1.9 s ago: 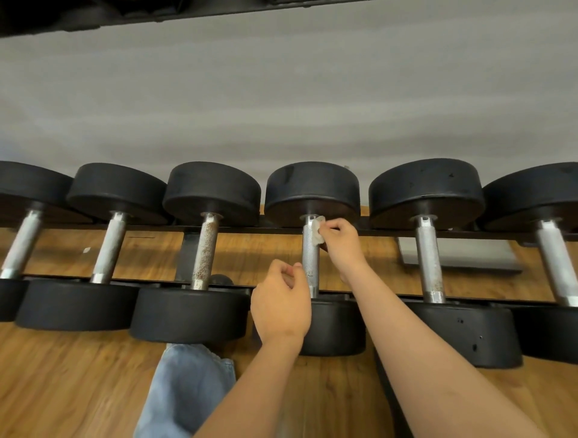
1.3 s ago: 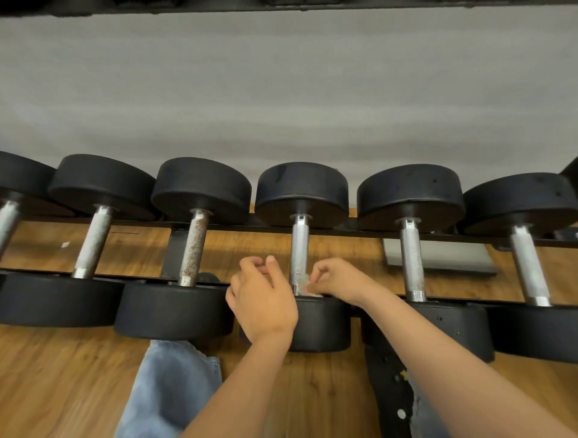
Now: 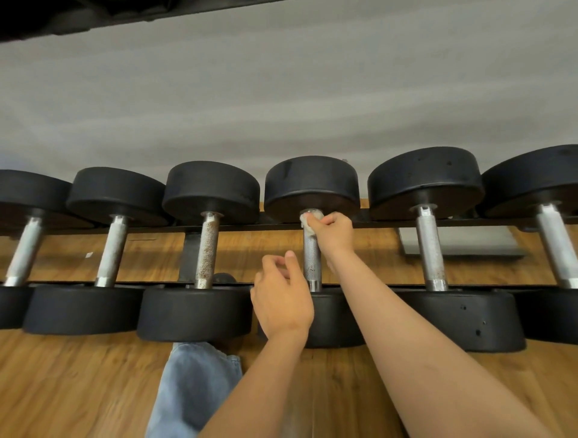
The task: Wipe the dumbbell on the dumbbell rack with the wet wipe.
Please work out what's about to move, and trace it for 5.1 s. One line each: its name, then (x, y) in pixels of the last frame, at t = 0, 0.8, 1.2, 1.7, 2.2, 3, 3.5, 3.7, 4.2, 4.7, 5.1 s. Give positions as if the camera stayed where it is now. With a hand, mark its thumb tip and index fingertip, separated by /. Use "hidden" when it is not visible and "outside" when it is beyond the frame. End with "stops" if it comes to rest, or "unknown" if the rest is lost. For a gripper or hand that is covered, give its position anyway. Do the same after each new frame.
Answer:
white wet wipe: (310, 221) (317, 276) (312, 230) (310, 246) (327, 278) (327, 304) (362, 305) (350, 313) (343, 308) (354, 303) (332, 318)
left hand: (288, 251)/(290, 261) (287, 250)/(293, 263) (294, 250)/(298, 270) (298, 255)/(300, 270) (297, 255)/(300, 273) (295, 274)/(302, 283) (297, 270)/(301, 282) stops
right hand: (307, 214)/(317, 223) (314, 281)/(325, 277) (307, 225)/(312, 222) (298, 240)/(304, 243) (311, 276)/(327, 288) (327, 330)/(334, 290) (354, 328)/(369, 298) (363, 338)/(358, 311) (364, 318)/(356, 295) (355, 318)/(361, 298) (334, 344)/(342, 304)

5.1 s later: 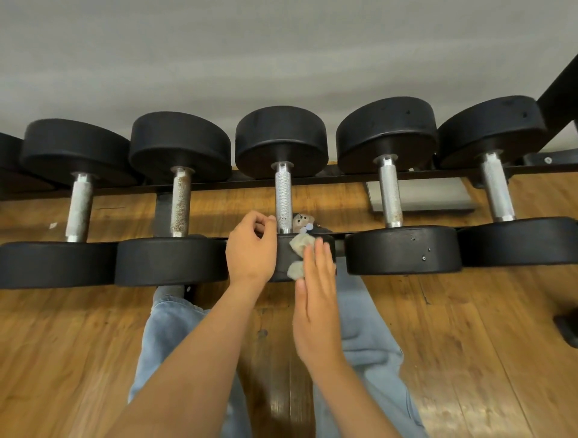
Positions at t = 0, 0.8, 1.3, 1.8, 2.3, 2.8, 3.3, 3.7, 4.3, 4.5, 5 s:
white wet wipe: (301, 253) (335, 249) (337, 263) (329, 244) (334, 243) (310, 248) (252, 262) (250, 242) (257, 262) (258, 258) (250, 252)
left hand: (271, 214)/(273, 228) (271, 215)/(272, 226) (270, 216)/(272, 225) (271, 216)/(273, 224) (270, 218)/(272, 225) (269, 213)/(273, 224) (244, 272)/(236, 236) (285, 262)/(268, 224) (275, 284)/(251, 247) (261, 267)/(255, 244) (249, 270)/(244, 244)
right hand: (302, 275)/(309, 241) (323, 289)/(336, 242) (296, 297)/(336, 253) (302, 286)/(334, 233) (301, 284)/(326, 244) (292, 283)/(316, 233) (261, 281)/(252, 235) (291, 222)/(290, 200) (288, 222)/(282, 213) stops

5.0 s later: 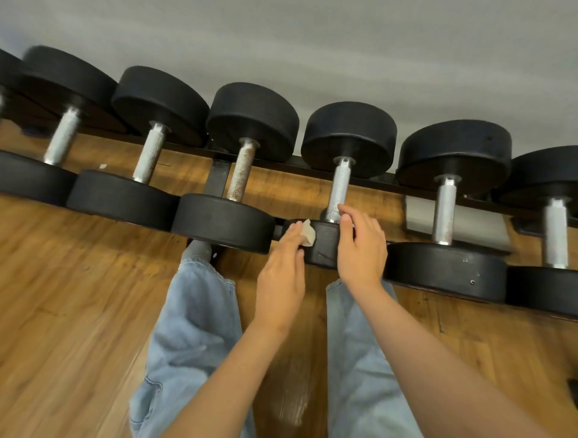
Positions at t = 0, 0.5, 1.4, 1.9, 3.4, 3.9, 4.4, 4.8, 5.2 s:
white wet wipe: (305, 234) (310, 249) (280, 223) (302, 211) (519, 244) (467, 253) (484, 261) (513, 245) (522, 263)
left hand: (302, 250)/(301, 225) (333, 292)/(321, 244) (311, 255)/(280, 220) (318, 239)/(299, 204) (501, 241)/(509, 239) (455, 241)/(462, 245) (440, 220)/(441, 227) (441, 221)/(440, 228) (442, 222)/(444, 231)
right hand: (346, 215)/(339, 206) (348, 215)/(337, 209) (352, 215)/(336, 209) (353, 214)/(337, 212) (514, 245)/(519, 241) (471, 295)/(465, 258) (489, 297)/(489, 261) (491, 277)/(516, 248) (451, 311)/(521, 268)

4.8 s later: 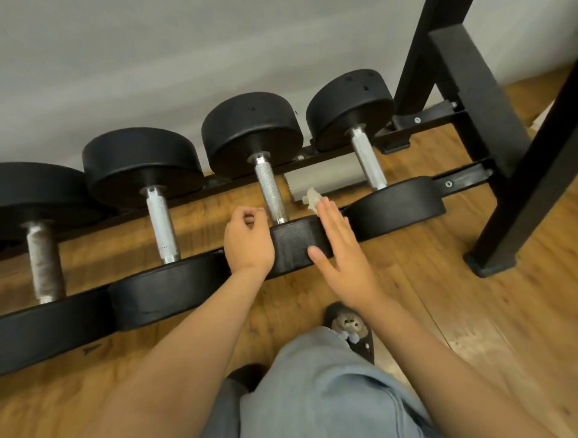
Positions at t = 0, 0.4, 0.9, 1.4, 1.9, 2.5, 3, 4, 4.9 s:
white wet wipe: (313, 200) (337, 208) (336, 214) (341, 232) (334, 212) (338, 225) (335, 211) (272, 228) (284, 229)
left hand: (257, 207)/(263, 212) (257, 208)/(265, 214) (257, 210)/(265, 216) (256, 210)/(264, 215) (256, 212)/(264, 217) (257, 212)/(265, 218) (257, 212)/(265, 220) (255, 222)/(255, 207) (329, 274)/(303, 219)
right hand: (307, 241)/(322, 200) (309, 282)/(336, 214) (313, 276)/(338, 219) (314, 282)/(331, 233) (321, 276)/(330, 212) (315, 283)/(324, 232) (317, 277)/(333, 213) (318, 281)/(274, 233) (322, 208)/(307, 197)

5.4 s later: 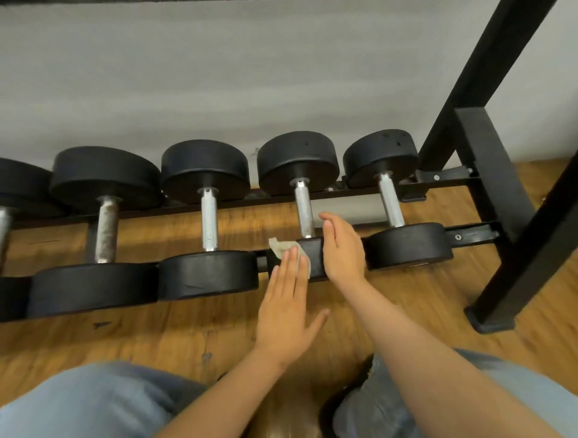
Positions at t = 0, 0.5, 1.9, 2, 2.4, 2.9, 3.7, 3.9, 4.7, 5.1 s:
white wet wipe: (291, 254) (305, 242) hidden hidden (273, 256) (265, 247) (272, 252) (277, 216) (299, 185) (302, 186)
left hand: (327, 303)/(299, 252) (337, 310)/(320, 252) (310, 288)/(274, 253) (313, 287)/(273, 255) (330, 300)/(277, 255) (322, 292)/(265, 247) (316, 289)/(275, 250) (284, 235)/(275, 210) (299, 186)/(299, 187) (306, 179)/(303, 187)
right hand: (329, 222)/(321, 216) (333, 220)/(322, 214) (331, 221)/(321, 216) (332, 222)/(321, 216) (334, 221)/(321, 217) (334, 222)/(321, 219) (334, 223)/(322, 220) (335, 222)/(322, 220) (333, 224)/(319, 229) (333, 224)/(319, 229)

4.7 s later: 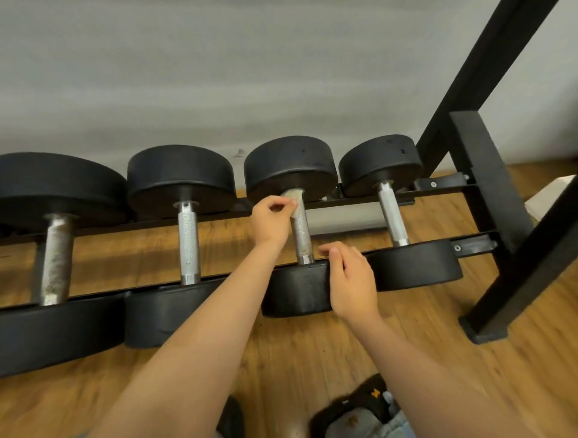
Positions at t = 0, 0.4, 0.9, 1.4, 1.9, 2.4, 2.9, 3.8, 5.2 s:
white wet wipe: (293, 199) (296, 199) (296, 201) (298, 206) (299, 208) (290, 209) (294, 210) (300, 220) (299, 247)
left hand: (292, 200)/(293, 200) (301, 192)/(297, 200) (306, 194)/(287, 197) (298, 193)/(283, 196) (300, 196)/(291, 200) (287, 197)/(289, 206) (291, 196)/(291, 206) (306, 214)/(291, 215) (311, 257)/(301, 252)

